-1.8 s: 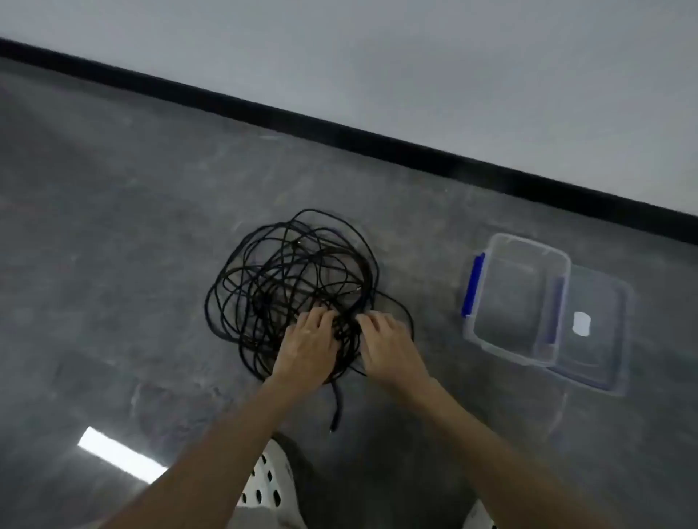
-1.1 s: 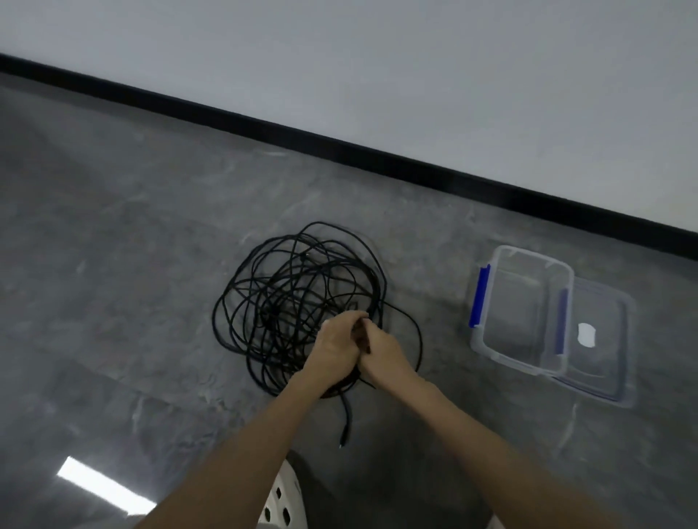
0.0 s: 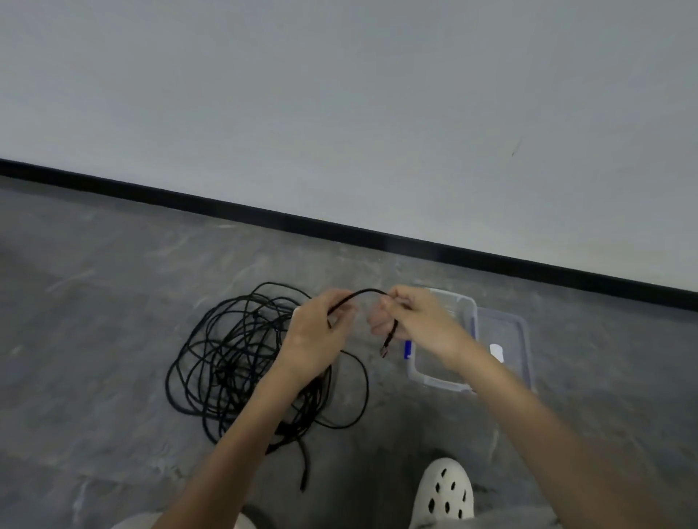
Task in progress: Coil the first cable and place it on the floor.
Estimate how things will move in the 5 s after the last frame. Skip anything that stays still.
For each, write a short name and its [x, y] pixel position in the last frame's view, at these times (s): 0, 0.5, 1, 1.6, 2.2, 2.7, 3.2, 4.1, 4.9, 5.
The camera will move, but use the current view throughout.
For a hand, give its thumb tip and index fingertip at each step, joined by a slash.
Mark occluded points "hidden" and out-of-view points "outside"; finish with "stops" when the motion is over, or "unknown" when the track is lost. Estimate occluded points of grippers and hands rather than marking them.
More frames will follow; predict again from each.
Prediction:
black cable with metal plugs: [368, 291] [357, 274] [367, 265] [377, 273] [353, 289] [318, 290] [351, 286] [353, 282] [324, 287] [316, 286]
left hand: [352, 306]/[356, 298] [364, 313]/[348, 274] [371, 299]/[364, 295] [388, 298]/[401, 302] [351, 252]/[378, 252] [311, 244]/[326, 235] [355, 277]/[376, 285] [353, 253]/[369, 280] [327, 247]/[348, 251] [317, 246]/[336, 248]
right hand: [383, 298]/[376, 312] [365, 272]/[355, 280] [379, 246]/[365, 258] [378, 243]/[370, 242] [351, 275]/[332, 284] [329, 319]/[323, 338] [363, 268]/[352, 282] [360, 254]/[344, 285] [321, 331]/[312, 340] [317, 338]/[306, 338]

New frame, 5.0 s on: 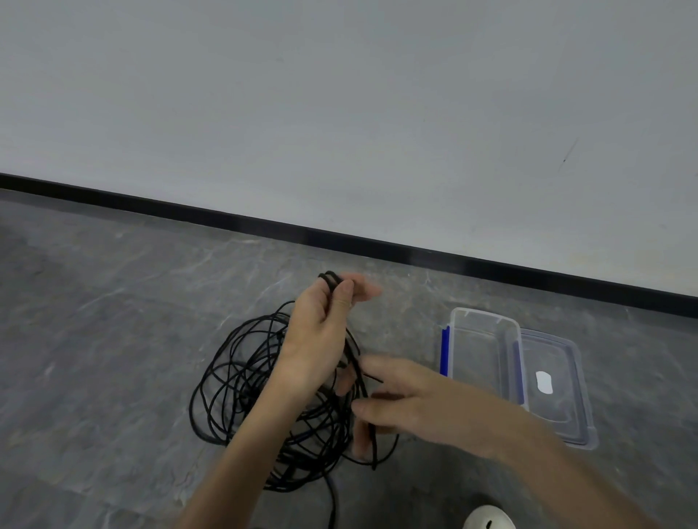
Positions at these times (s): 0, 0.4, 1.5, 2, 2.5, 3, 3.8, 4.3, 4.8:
black cable with metal plugs: [348, 333] [374, 343] [370, 312] [367, 310] [342, 303] [375, 340] [404, 383] [368, 315] [346, 298]
left hand: [348, 283]/[370, 286] [385, 301]/[390, 353] [382, 297]/[392, 298] [363, 274]/[383, 276] [333, 270]/[352, 257] [390, 326]/[381, 361] [416, 353]/[439, 392] [366, 281]/[393, 289] [335, 271]/[357, 260]
right hand: [351, 400]/[338, 395] [384, 329]/[363, 351] [372, 337]/[348, 319] [360, 345]/[343, 351] [344, 374]/[325, 370] [370, 366]/[385, 394] [421, 336]/[412, 336] [392, 323]/[373, 329] [353, 369]/[348, 378]

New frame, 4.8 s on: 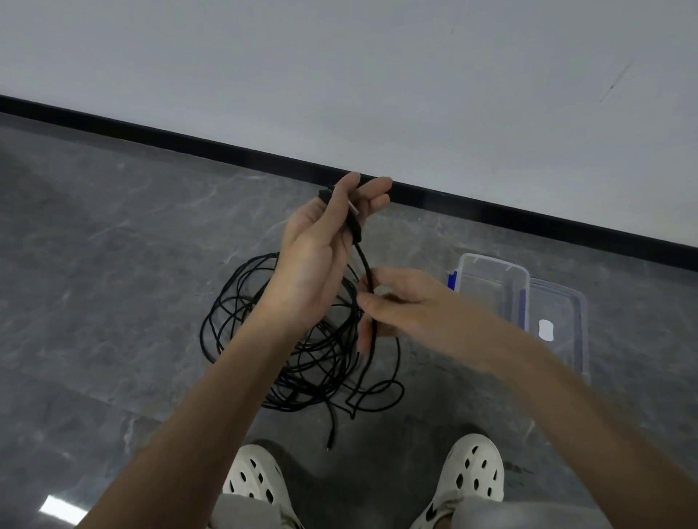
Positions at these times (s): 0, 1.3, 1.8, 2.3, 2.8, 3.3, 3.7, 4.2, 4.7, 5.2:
black cable with metal plugs: [350, 222] [361, 231] [381, 265] [405, 296] [396, 279] [381, 244] [363, 227] [345, 225] [363, 244] [385, 297]
left hand: [339, 192]/[364, 180] [372, 214]/[398, 222] [404, 247]/[402, 286] [417, 271]/[432, 312] [408, 244]/[426, 276] [368, 202]/[403, 224] [343, 190]/[380, 199] [328, 187]/[359, 191] [384, 242]/[389, 266] [402, 234]/[412, 310]
right hand: [355, 295]/[349, 305] [380, 296]/[397, 325] [401, 280]/[394, 291] [421, 251]/[418, 250] [413, 239]/[400, 268] [394, 251]/[395, 282] [365, 285]/[359, 279] [360, 286]/[350, 286] [377, 291]/[391, 323] [391, 274]/[388, 302]

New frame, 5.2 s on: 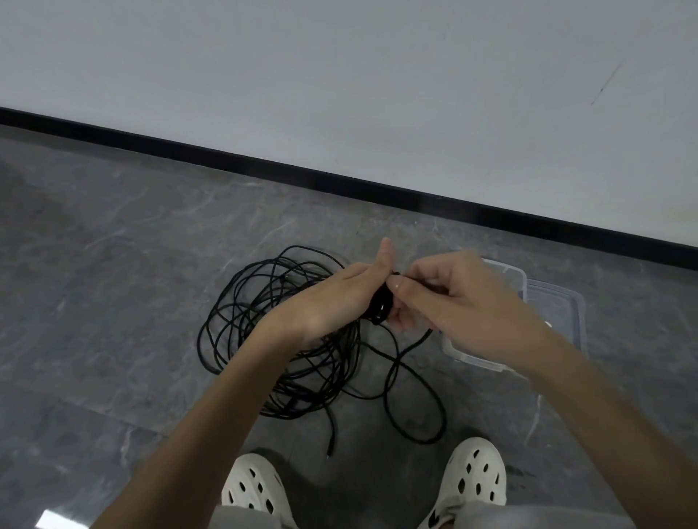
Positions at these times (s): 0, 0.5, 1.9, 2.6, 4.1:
black cable with metal plugs: [381, 302] [400, 318] [351, 237] [338, 223] [390, 314]
left hand: [396, 239]/[408, 315] [423, 295]/[426, 331] [341, 196]/[367, 208] [353, 209]/[375, 205] [424, 313]/[401, 355]
right hand: [386, 279]/[384, 308] [402, 258]/[407, 256] [385, 306]/[384, 319] [375, 285]/[373, 309] [408, 319]/[395, 299]

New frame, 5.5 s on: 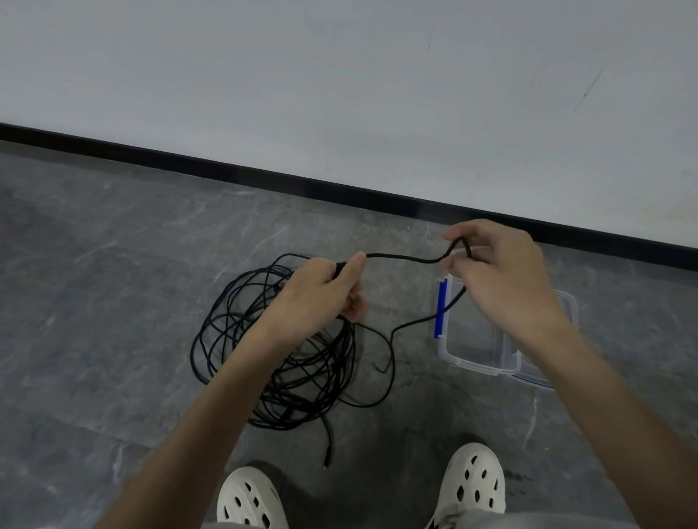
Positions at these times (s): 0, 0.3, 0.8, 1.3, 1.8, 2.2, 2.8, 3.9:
black cable with metal plugs: [347, 273] [352, 290] [346, 258] [352, 251] [355, 260] [346, 253] [337, 242] [373, 317]
left hand: [366, 251]/[358, 298] [375, 242]/[363, 288] [334, 210]/[335, 248] [344, 224]/[364, 226] [348, 220]/[360, 243] [334, 210]/[356, 236] [362, 243]/[370, 252] [405, 288]/[395, 329]
right hand: [461, 258]/[439, 235] [488, 268]/[449, 240] [394, 280]/[403, 294] [377, 307]/[379, 319] [384, 295]/[394, 314] [373, 302]/[389, 324] [361, 309]/[377, 332] [389, 257]/[392, 270]

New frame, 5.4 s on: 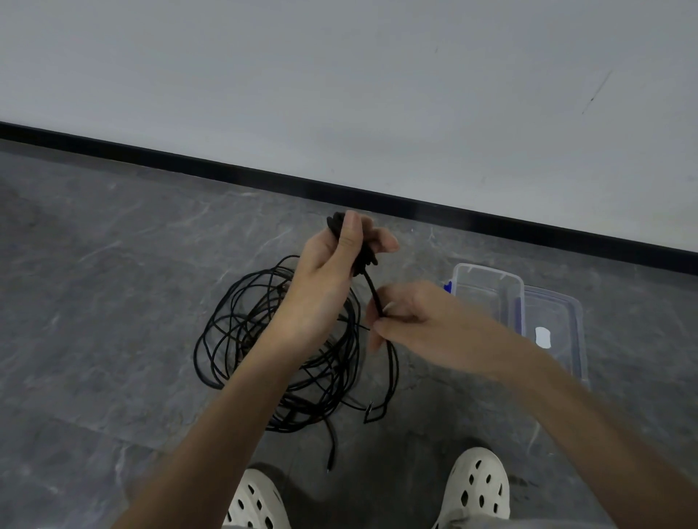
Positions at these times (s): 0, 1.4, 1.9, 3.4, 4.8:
black cable with metal plugs: [354, 245] [390, 320] [388, 312] [346, 241] [388, 305]
left hand: [355, 212]/[383, 233] [405, 262]/[417, 337] [405, 254]/[417, 326] [336, 203]/[361, 208] [401, 257]/[413, 315]
right hand: [374, 324]/[364, 330] [400, 270]/[392, 274] [409, 255]/[397, 258] [369, 289]/[350, 297] [410, 247]/[395, 274]

